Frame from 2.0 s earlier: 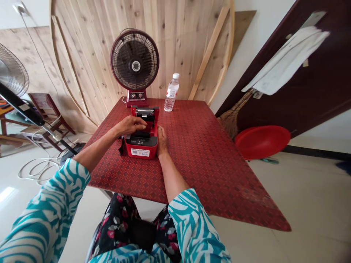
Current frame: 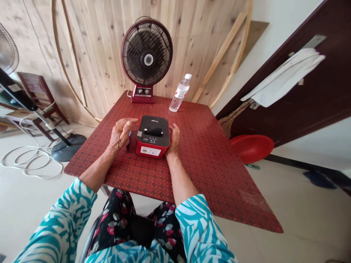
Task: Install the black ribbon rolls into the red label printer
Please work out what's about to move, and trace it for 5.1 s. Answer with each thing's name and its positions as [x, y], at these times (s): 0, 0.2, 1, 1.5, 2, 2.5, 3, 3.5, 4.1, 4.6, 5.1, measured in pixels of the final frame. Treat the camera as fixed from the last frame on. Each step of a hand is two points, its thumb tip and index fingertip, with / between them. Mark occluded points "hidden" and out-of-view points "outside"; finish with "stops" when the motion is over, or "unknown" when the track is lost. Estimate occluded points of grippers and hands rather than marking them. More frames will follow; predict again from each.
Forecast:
red label printer with black lid: [153, 137] [152, 138] [151, 138] [150, 139] [150, 135] [148, 133] [147, 133] [146, 133] [147, 134] stops
black ribbon roll: hidden hidden hidden [154, 127] [154, 127] [154, 127] [156, 128] [148, 128] [152, 127] [123, 114] [129, 118]
left hand: [131, 123]/[138, 124] [131, 122]/[133, 120] [140, 133]/[139, 121] [142, 135]/[140, 126] [142, 134]/[140, 124] [150, 124]/[146, 123] [156, 118]/[154, 114] [147, 129]/[151, 129] [150, 128]/[157, 122] [127, 108]/[125, 100] [132, 120]/[126, 112]
right hand: [174, 130]/[169, 125] [171, 130]/[165, 127] [170, 130]/[162, 128] [170, 128]/[163, 126] [170, 126]/[164, 124] [169, 126]/[162, 123] stops

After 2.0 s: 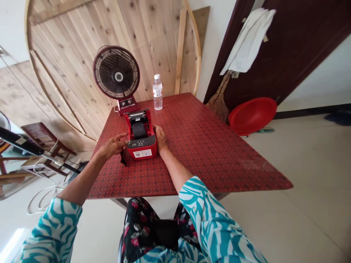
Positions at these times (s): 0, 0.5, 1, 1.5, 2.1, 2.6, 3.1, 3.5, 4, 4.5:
black ribbon roll: [139, 131] [139, 131] [141, 133] [138, 134] [140, 133] [113, 130] [120, 132] stops
black ribbon roll: [118, 143] [118, 143] [118, 143] [118, 143] [118, 143] [118, 143] [118, 143] [119, 142] [128, 129] [138, 137]
left hand: [130, 142]/[129, 134] [136, 131]/[135, 131] [137, 125]/[137, 122] [138, 135]/[143, 134] [139, 134]/[144, 127] [115, 125]/[111, 118] [124, 133]/[117, 128] [119, 147]/[117, 140] [129, 133]/[127, 124] [139, 137]/[145, 137]

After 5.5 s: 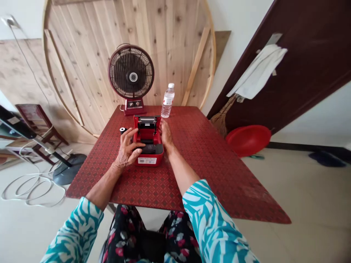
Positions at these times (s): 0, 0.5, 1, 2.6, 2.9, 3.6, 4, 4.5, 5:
black ribbon roll: [146, 140] [146, 140] [146, 140] [146, 140] [146, 140] [146, 140] [146, 140] [145, 143] [148, 133]
left hand: [141, 150]/[144, 146] [137, 151]/[140, 137] [134, 146]/[142, 144] [135, 148]/[138, 138] [135, 149]/[138, 138] [134, 145]/[137, 136] [139, 136]/[140, 135] [146, 144]/[150, 143] [144, 136]/[147, 129]
right hand: [163, 121]/[157, 120] [163, 137]/[158, 135] [163, 138]/[159, 135] unknown

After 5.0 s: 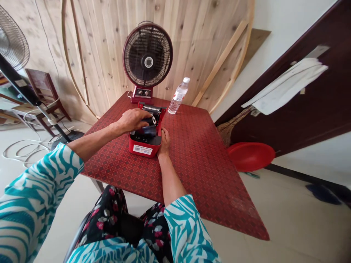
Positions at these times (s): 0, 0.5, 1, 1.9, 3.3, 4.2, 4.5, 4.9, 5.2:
black ribbon roll: [125, 119] [125, 119] [126, 119] [144, 127] [146, 128] hidden hidden hidden hidden
black ribbon roll: [150, 122] [120, 127] [119, 124] stops
left hand: [145, 125]/[150, 118] [122, 130]/[119, 126] [127, 123]/[127, 117] [146, 129]/[150, 125] [145, 140]/[148, 138] [134, 128]/[141, 131] [135, 127]/[141, 132] [130, 123]/[138, 128] [132, 125]/[134, 121]

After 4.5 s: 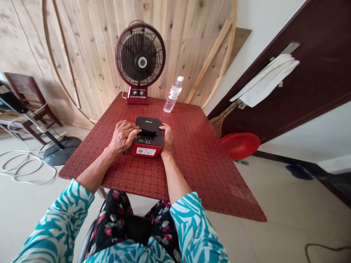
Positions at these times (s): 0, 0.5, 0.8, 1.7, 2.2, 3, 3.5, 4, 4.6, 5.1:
left hand: [138, 130]/[142, 133] [133, 125]/[139, 129] [134, 127]/[134, 123] unknown

